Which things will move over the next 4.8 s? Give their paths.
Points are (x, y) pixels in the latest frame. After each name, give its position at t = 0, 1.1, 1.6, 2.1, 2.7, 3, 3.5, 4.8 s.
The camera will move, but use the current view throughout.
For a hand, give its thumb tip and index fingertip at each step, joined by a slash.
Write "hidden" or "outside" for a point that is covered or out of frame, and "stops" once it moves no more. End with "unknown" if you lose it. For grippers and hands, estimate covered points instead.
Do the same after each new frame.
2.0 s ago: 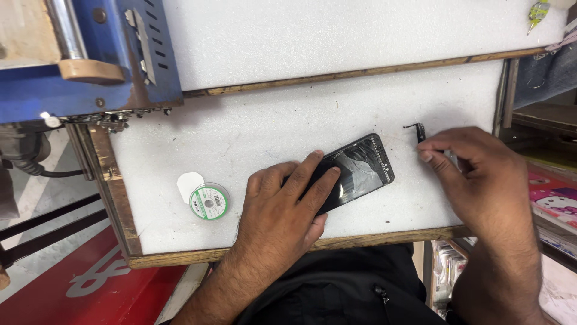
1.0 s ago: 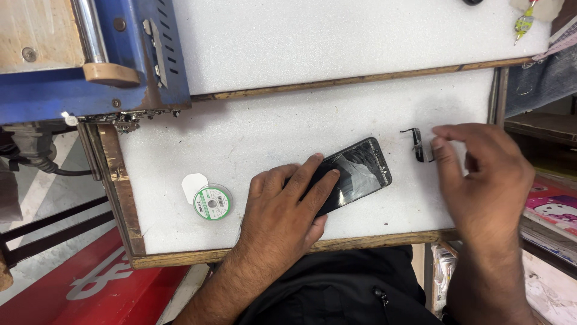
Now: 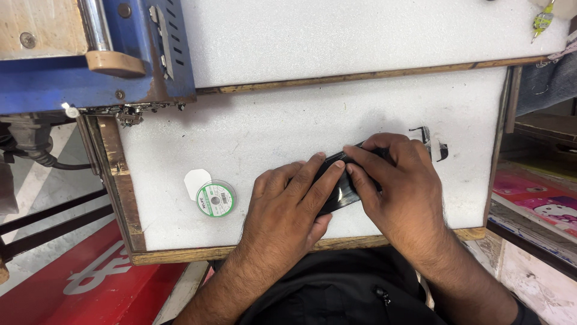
right hand: (349, 168)/(351, 148) (347, 161)/(350, 152) (414, 150)/(417, 144) (430, 152)/(434, 145) (431, 139)/(435, 131) (425, 143)/(437, 136) (399, 166)/(403, 149) (364, 175)/(376, 164)

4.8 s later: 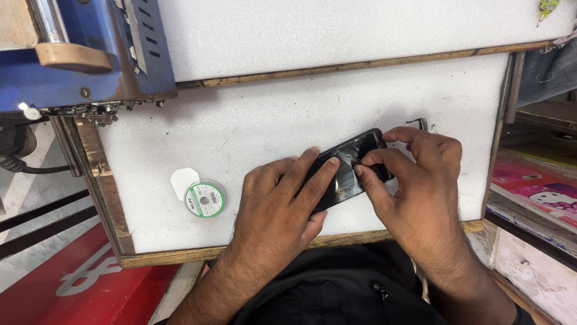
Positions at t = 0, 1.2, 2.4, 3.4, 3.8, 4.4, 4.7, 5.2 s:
left hand: (322, 217)/(334, 163) (322, 215)/(333, 162) (323, 218)/(332, 164) (321, 219)/(332, 167) (320, 219)/(332, 167) (326, 215)/(333, 167) (346, 223)/(327, 170) (324, 221)/(327, 192)
right hand: (359, 173)/(371, 161) (430, 141)/(446, 135) (374, 190)/(376, 167) (371, 184)/(381, 165) (371, 184)/(378, 168) (394, 189)/(400, 184) (363, 200)/(377, 161) (374, 191)/(384, 154)

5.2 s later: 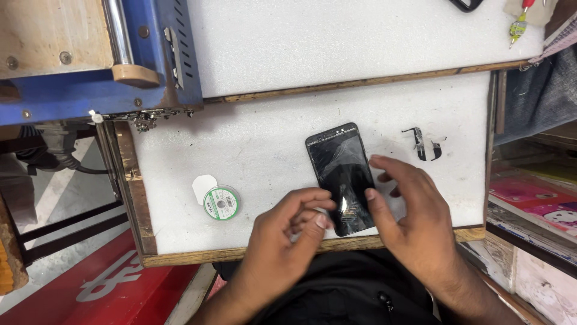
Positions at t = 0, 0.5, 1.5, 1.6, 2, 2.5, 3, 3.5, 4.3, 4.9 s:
black smartphone with cracked screen: (343, 180) (343, 180) (344, 192) (342, 195) (286, 180) outside outside outside (21, 2) (21, 2)
left hand: (326, 216)/(329, 192) (328, 187)/(346, 174) (324, 188)/(311, 149) (325, 191)/(315, 171) (250, 194)/(248, 170) (16, 22)/outside (68, 27)/outside (50, 7)/outside (397, 135)/(410, 119) (415, 137)/(422, 132)
right hand: (371, 191)/(379, 157) (352, 218)/(377, 173) (356, 225)/(352, 198) (355, 223)/(348, 199) (421, 206)/(428, 184) (454, 161)/(459, 144) (426, 157)/(430, 136) (434, 160)/(443, 134) (429, 156)/(442, 136) (439, 154)/(444, 144)

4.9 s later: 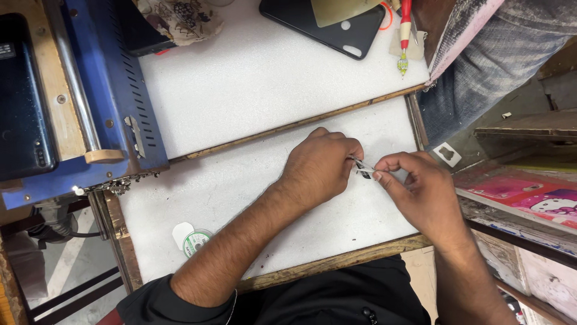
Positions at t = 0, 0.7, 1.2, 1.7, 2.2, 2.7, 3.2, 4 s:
bunch of broken screen glass pieces: (362, 168) (314, 211) (305, 212) (303, 216) (301, 215) (303, 217) (256, 251) (75, 313)
left hand: (351, 166)/(357, 160) (296, 231)/(302, 220) (292, 229)/(291, 220) (295, 224)/(296, 211) (300, 234)/(284, 215) (304, 230)/(294, 210) (252, 260)/(254, 253) (78, 324)/outside
right hand: (376, 176)/(379, 166) (341, 210)/(338, 202) (317, 205)/(319, 198) (312, 219)/(308, 209) (313, 217)/(313, 200) (312, 223)/(310, 206) (299, 217)/(292, 206) (318, 198)/(313, 191)

